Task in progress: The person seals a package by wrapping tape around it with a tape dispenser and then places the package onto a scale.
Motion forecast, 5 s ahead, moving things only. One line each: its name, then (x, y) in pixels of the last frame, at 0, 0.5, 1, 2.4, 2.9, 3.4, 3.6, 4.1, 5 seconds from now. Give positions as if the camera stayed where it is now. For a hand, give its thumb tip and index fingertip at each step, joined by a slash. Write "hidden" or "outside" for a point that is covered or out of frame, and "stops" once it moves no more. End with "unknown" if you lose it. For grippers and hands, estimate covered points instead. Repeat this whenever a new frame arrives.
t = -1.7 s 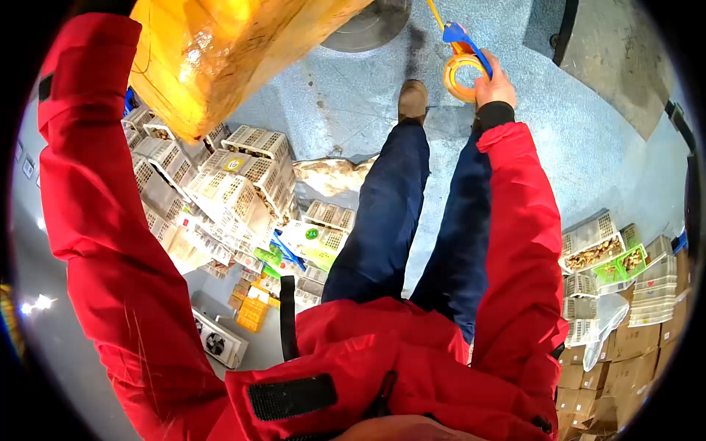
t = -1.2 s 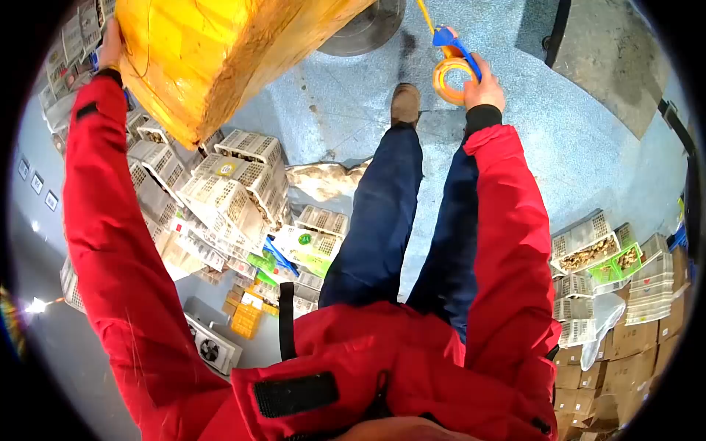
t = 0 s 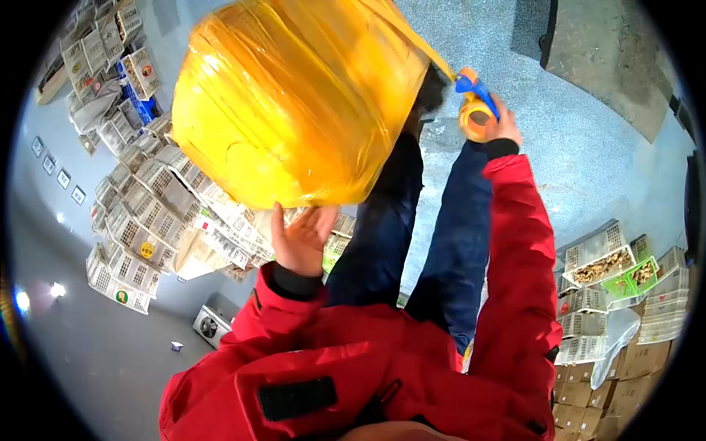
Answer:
large yellow taped package: (300, 99) (276, 63) (230, 69) (261, 58) (239, 83) (296, 104) (313, 73) (284, 60) (263, 61)
blue and orange tape dispenser with yellow tape: (475, 106) (480, 53) (447, 74) (465, 53) (427, 64) (464, 87) (486, 88) (463, 61) (422, 10)
right hand: (491, 121)/(494, 94) (498, 63)/(501, 39) (464, 83)/(463, 60) (481, 64)/(486, 43) (443, 72)/(442, 55) (478, 98)/(480, 76) (499, 99)/(500, 79) (476, 75)/(481, 55) outside

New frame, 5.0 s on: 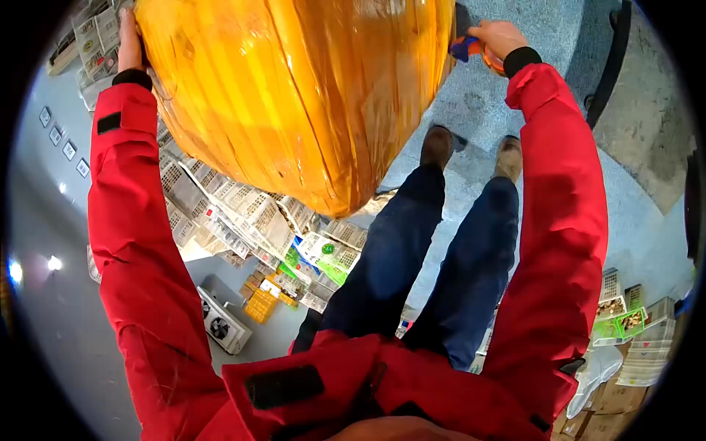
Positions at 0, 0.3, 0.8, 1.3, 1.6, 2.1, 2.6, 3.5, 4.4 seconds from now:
large yellow taped package: (298, 88) (315, 80) (330, 75) (328, 84) (318, 79) (316, 70) (280, 46) (277, 18) (317, 1)
blue and orange tape dispenser with yellow tape: (481, 52) (471, 84) (456, 92) (398, 178) (575, 125) (645, 119) stops
left hand: (128, 10)/(154, 4) outside outside outside outside outside outside outside (324, 30)/outside
right hand: (489, 42)/(474, 33) (473, 75)/(464, 74) (455, 92)/(454, 85) (404, 162)/(393, 159) (577, 131)/(597, 120) (568, 27)/(583, 27) outside outside/(440, 5) outside

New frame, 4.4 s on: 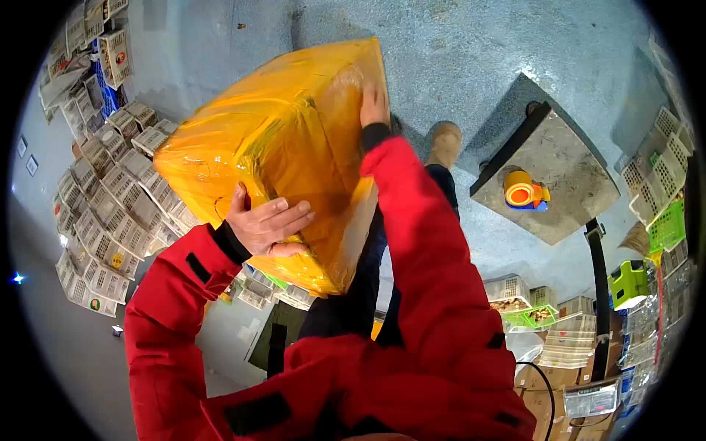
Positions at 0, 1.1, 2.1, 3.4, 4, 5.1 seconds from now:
large yellow taped package: (287, 160) (271, 183) (238, 204) (230, 184) (217, 192) (240, 191)
round dark turntable: hidden (304, 82) (304, 82) (304, 82) (298, 84) (335, 97)
left hand: (304, 239)/(309, 209) (226, 217)/(199, 183) (232, 242)/(206, 223) (184, 210)/(172, 203) (185, 212)/(174, 205) (194, 212)/(197, 213)
right hand: (364, 83)/(377, 77) (330, 74)/(333, 67) (334, 190)/(343, 173) (247, 89)/(251, 76) (280, 105)/(287, 93) (282, 244)/(297, 217)

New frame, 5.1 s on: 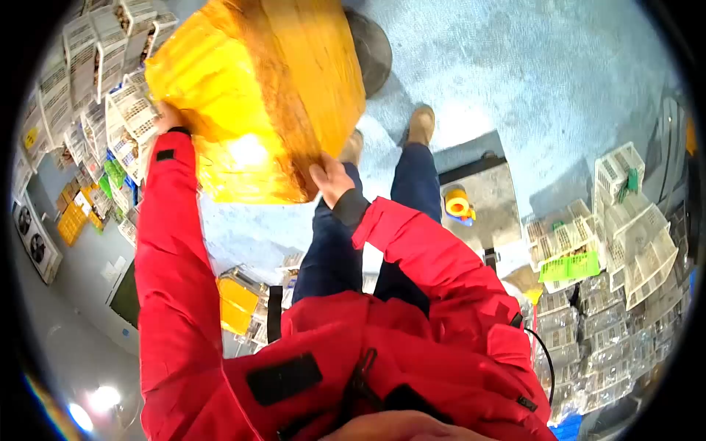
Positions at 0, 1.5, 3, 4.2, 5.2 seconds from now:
large yellow taped package: (259, 97) (305, 48) (292, 30) (282, 76) (377, 128)
blue and orange tape dispenser with yellow tape: (459, 206) hidden (453, 204) (335, 155) (499, 189)
left hand: (168, 96)/(165, 101) outside outside (183, 36)/(184, 40) (258, 78)/(256, 75)
right hand: (311, 168)/(325, 149) (403, 47)/(407, 45) (454, 205)/(452, 207) (322, 181)/(325, 169) (477, 193)/(468, 180)

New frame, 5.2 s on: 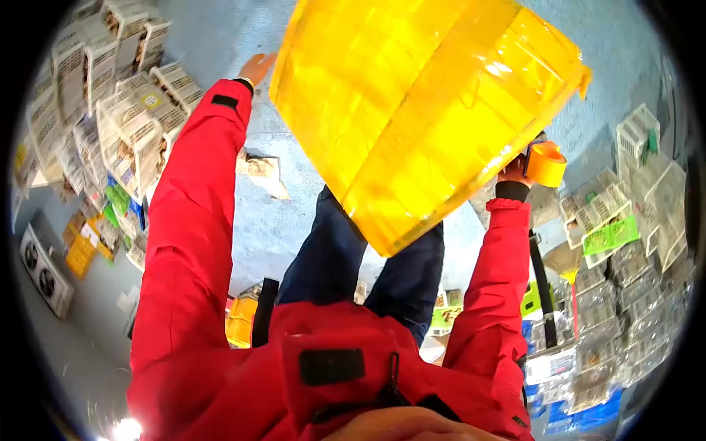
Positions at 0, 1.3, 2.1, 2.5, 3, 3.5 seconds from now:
large yellow taped package: (414, 105) (457, 207) (488, 204) (510, 240) stops
blue and orange tape dispenser with yellow tape: (543, 161) hidden (486, 308) (468, 329) (476, 342) (477, 346)
left hand: (273, 56)/(269, 55) (439, 80)/(434, 84) (492, 156)/(479, 139) (494, 321)/(486, 314) (466, 369)/(469, 360) (457, 354)/(455, 344)
right hand: (536, 162)/(522, 150) (517, 242)/(514, 233) (485, 306)/(482, 301) (464, 334)/(461, 323) (470, 350)/(464, 340) (470, 353)/(466, 345)

